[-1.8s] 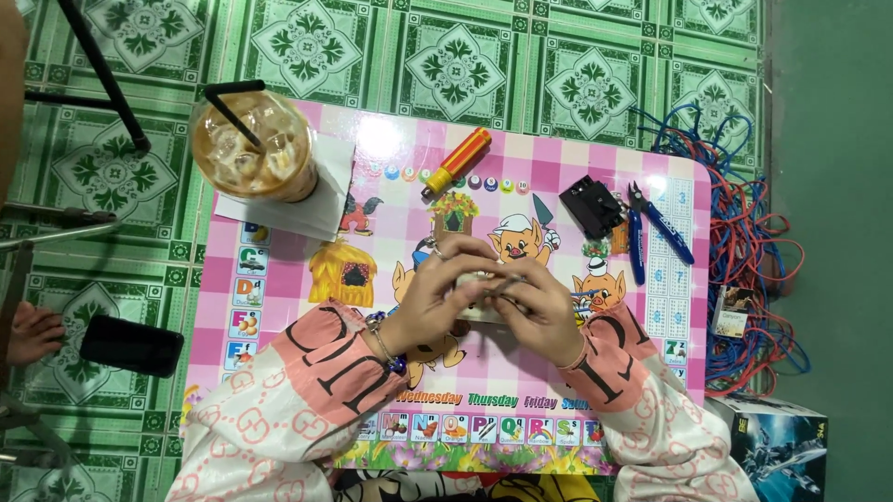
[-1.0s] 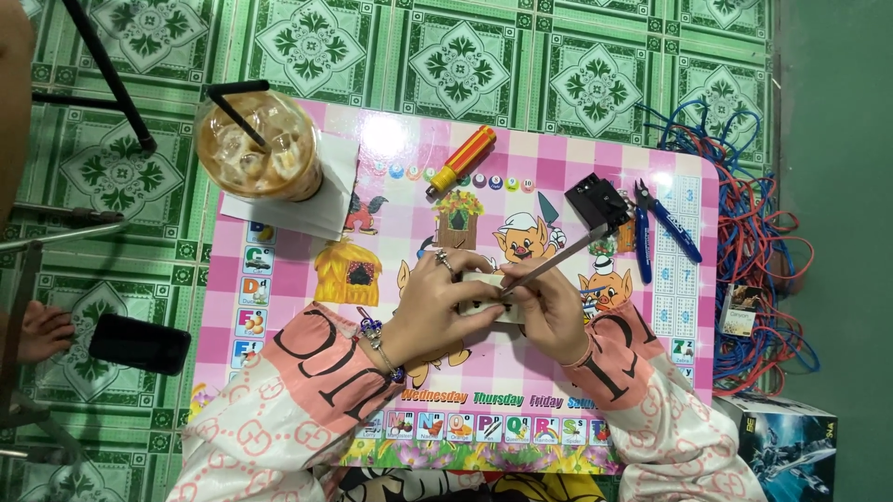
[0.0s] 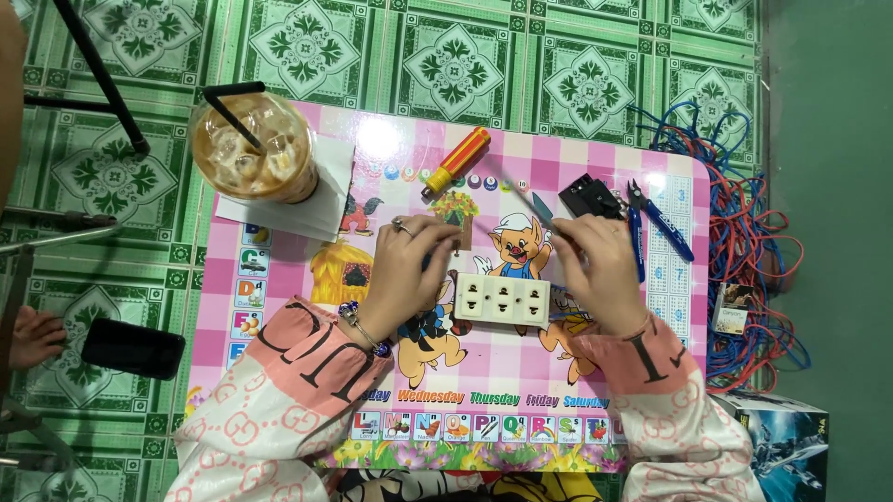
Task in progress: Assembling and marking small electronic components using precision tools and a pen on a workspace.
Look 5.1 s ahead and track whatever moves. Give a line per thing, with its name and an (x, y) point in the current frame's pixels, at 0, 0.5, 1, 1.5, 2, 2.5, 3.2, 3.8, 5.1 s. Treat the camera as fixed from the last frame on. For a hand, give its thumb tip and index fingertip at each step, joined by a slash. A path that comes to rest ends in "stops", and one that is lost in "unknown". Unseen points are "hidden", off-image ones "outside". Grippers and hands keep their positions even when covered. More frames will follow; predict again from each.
cream socket faceplate: (502, 300) (504, 300) (504, 301) (497, 310) (405, 224) (404, 231) (394, 238) stops
black socket base with blue wires: hidden hidden hidden hidden (486, 303) (486, 303) (475, 302) (494, 333) (486, 336)
long metal screwdriver shaft: (527, 199) (519, 224) (520, 233) (520, 233) (520, 233) (520, 233) (520, 233) (520, 233) (524, 250)
left hand: (451, 244)/(460, 234) (499, 331)/(511, 280) (488, 324)/(506, 279) (492, 335)/(499, 302) (413, 251)/(395, 228) (433, 275)/(420, 254) (474, 341)/(453, 305) (484, 350)/(476, 337) (462, 374)/(449, 370)
right hand: (553, 238)/(550, 226) (551, 241)/(550, 226) (505, 322)/(523, 258) (503, 335)/(511, 261) (555, 314)/(589, 253) (562, 286)/(556, 278) (551, 325)/(548, 321) (511, 352)/(501, 324) (544, 255)/(552, 258)

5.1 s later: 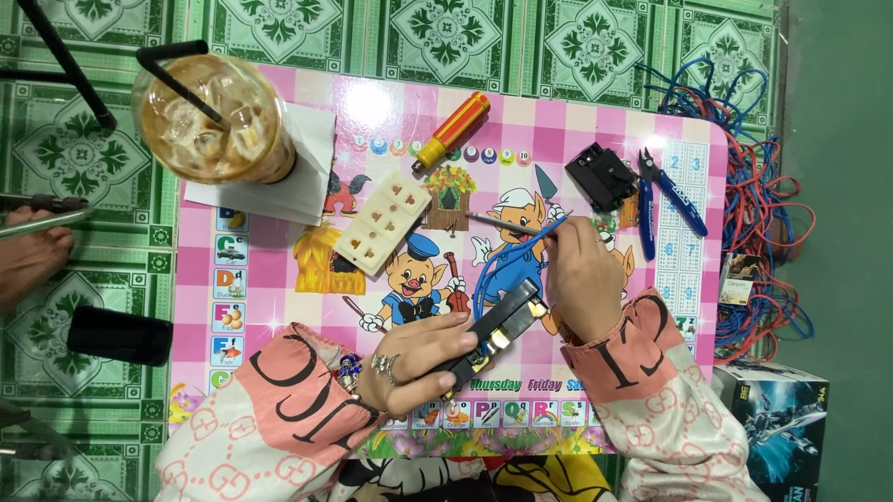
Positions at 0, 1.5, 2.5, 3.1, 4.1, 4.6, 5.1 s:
black socket base with blue wires: (488, 332) (476, 329) (472, 326) (482, 318) (474, 309) (468, 329) (467, 324)
long metal screwdriver shaft: (527, 230) (617, 293) (602, 299) (639, 370) (614, 344) (585, 432) (562, 440)
left hand: (462, 372)/(448, 372) (484, 375)/(424, 363) (470, 377)/(422, 347) (477, 326)/(449, 291) (463, 320)/(437, 280) (450, 376)/(424, 300) (452, 366)/(423, 296)
right hand: (549, 235)/(557, 238) (604, 300)/(609, 294) (586, 305)/(594, 300) (582, 355)/(607, 363) (555, 320)/(567, 331) (613, 452)/(603, 421) (594, 417)/(591, 410)

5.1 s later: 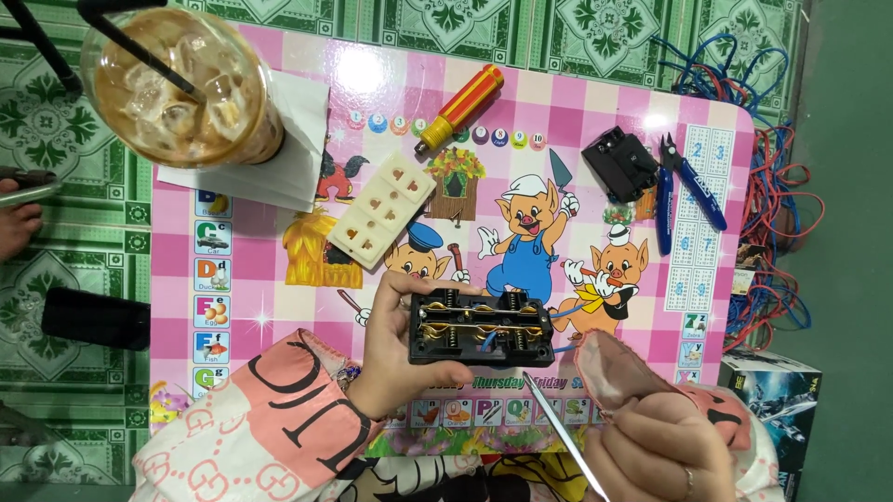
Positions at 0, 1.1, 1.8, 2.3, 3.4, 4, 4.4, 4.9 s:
black socket base with blue wires: (480, 329) (477, 287) stops
long metal screwdriver shaft: (575, 449) (581, 339) (591, 345) (597, 318) (593, 327) (589, 325) (597, 322) (593, 332)
left hand: (464, 377)/(430, 295) (471, 314)/(430, 279) (471, 312)/(429, 274) (476, 311)/(429, 271) (472, 305)/(426, 268) (473, 309)/(427, 269) stops
right hand: (607, 423)/(604, 416) (530, 317)/(534, 322) (534, 318)/(552, 328) (552, 304)/(559, 297) (544, 311)/(554, 307) (555, 304)/(570, 299) (557, 303)/(569, 304) (548, 309)/(561, 310)

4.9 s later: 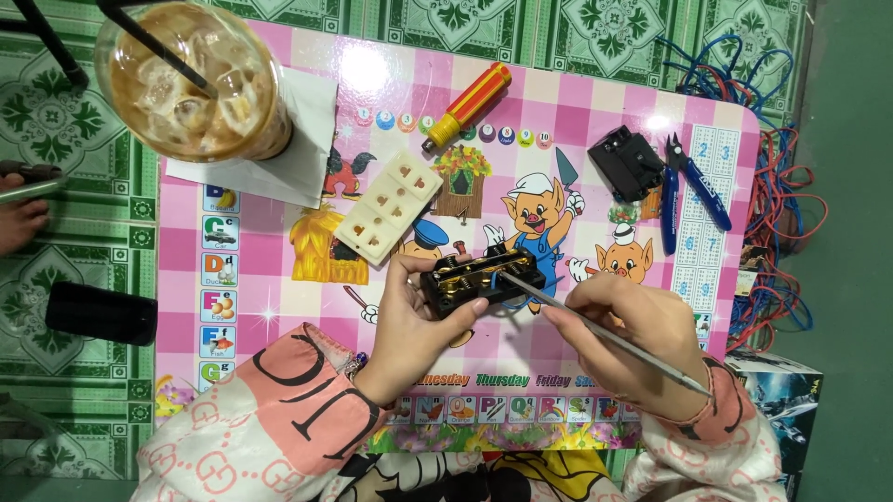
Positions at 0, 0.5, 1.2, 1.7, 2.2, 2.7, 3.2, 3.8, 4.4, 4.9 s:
long metal screwdriver shaft: (601, 330) (604, 327) (599, 333) (609, 316) (605, 329) (609, 318) (605, 319) (602, 316) (505, 383) (511, 397)
right hand: (556, 308)/(569, 309) (564, 310)/(577, 310) (554, 309)/(565, 308) (559, 309)/(568, 303) (558, 310)/(572, 306) (560, 305)/(577, 296) (557, 306)/(569, 309) (563, 307)/(577, 305) (504, 321)/(495, 312) (508, 392)/(514, 394)

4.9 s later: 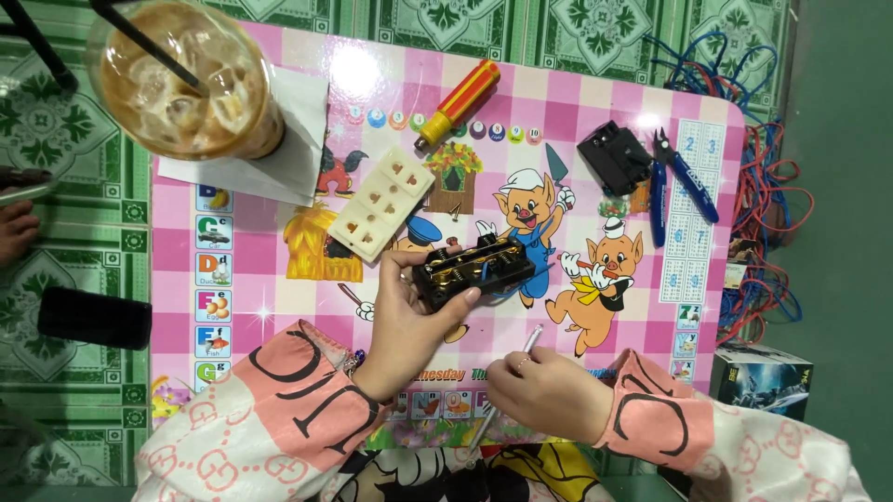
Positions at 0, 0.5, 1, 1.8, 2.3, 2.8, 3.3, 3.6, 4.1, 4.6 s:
black socket base with blue wires: (473, 272) (471, 270) (474, 272) (471, 272) (461, 262) (460, 261) (461, 266) (474, 287) (481, 292) (478, 283)
long metal screwdriver shaft: (504, 390) (660, 334) (599, 315) (586, 332) (560, 316) (556, 324) (558, 319) (614, 325) (614, 387) (594, 351)
left hand: (470, 293)/(431, 265) (465, 291)/(427, 264) (478, 296)/(428, 258) (482, 306)/(425, 263) (473, 296)/(416, 259) (472, 295)/(413, 258) (468, 296)/(412, 260) (461, 300)/(430, 266) (480, 316)/(445, 264) (483, 313)/(433, 269)
right hand: (501, 386)/(507, 388) (616, 343)/(611, 336) (563, 303)/(565, 303) (549, 313)/(554, 316) (526, 305)/(528, 308) (527, 314)/(535, 317) (539, 323)/(529, 312) (598, 335)/(606, 316) (585, 377)/(577, 355) (566, 338)/(556, 327)

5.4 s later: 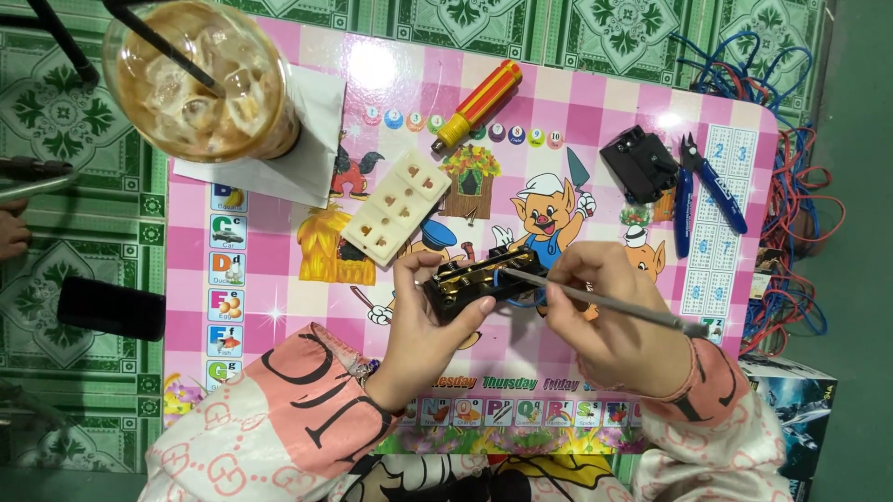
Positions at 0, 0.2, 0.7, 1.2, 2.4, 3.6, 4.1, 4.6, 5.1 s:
black socket base with blue wires: (484, 283) (484, 285) (488, 291) (488, 291) (488, 288) (489, 290) (504, 265) (471, 246) (463, 257)
long metal screwdriver shaft: (603, 300) (604, 292) (610, 316) (608, 304) (612, 311) (622, 314) (674, 281) (653, 279) (669, 283)
left hand: (484, 302)/(439, 263) (483, 304)/(441, 265) (490, 307)/(455, 267) (490, 308)/(454, 268) (490, 306)/(455, 267) (490, 308)/(454, 268) (510, 319)/(515, 322) (475, 288)/(471, 264) (464, 290)/(415, 225)
right hand: (546, 287)/(563, 270) (551, 282)/(564, 282) (556, 302)/(575, 293) (565, 302)/(583, 290) (569, 314)/(594, 300) (590, 306)/(614, 312) (659, 275)/(670, 278) (641, 268)/(657, 273) (691, 279)/(666, 278)

